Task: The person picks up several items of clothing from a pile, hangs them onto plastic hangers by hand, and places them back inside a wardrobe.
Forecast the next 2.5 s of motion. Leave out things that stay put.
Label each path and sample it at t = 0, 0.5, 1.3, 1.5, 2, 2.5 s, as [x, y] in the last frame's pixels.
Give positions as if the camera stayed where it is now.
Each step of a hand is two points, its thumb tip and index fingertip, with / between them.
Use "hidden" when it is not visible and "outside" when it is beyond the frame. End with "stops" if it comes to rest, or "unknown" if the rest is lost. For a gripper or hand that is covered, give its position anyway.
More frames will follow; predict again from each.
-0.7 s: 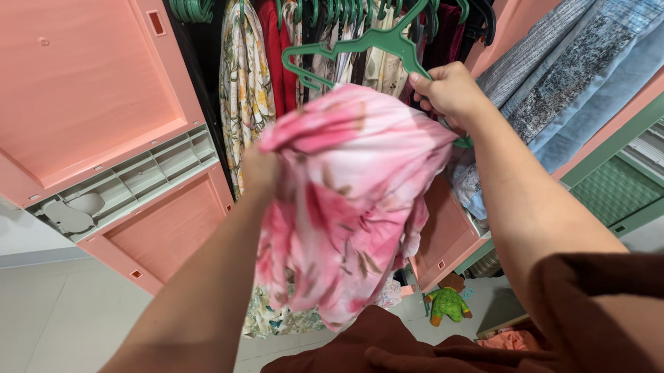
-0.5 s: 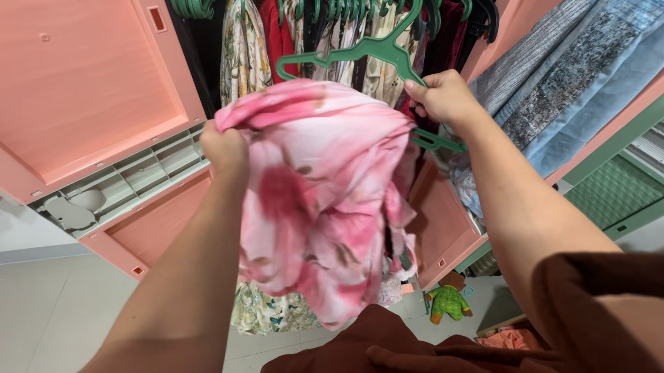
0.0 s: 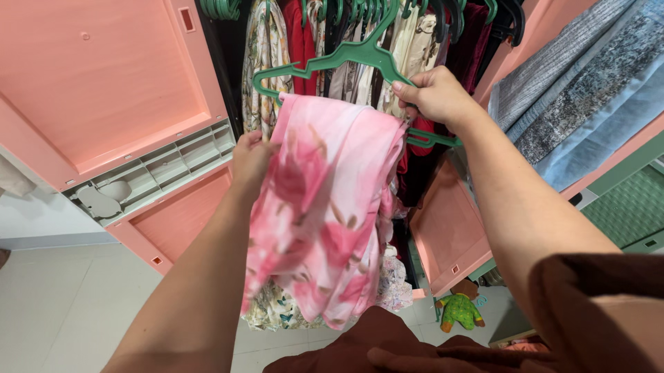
green plastic hanger: [362, 54] [379, 42] [369, 42] [371, 44] [372, 33] [345, 43]
pink floral garment: [327, 207] [330, 201] [322, 194] [321, 192] [316, 187] [323, 202]
left hand: [264, 151]/[259, 138] [290, 89]/[286, 81] [355, 114]/[342, 103] [338, 97]/[330, 99] [335, 87]/[321, 81] [384, 61]/[377, 73]
right hand: [394, 85]/[401, 103] [409, 79]/[413, 100] [403, 77]/[410, 99] [406, 79]/[410, 101] [404, 72]/[408, 95] [384, 79]/[388, 95]

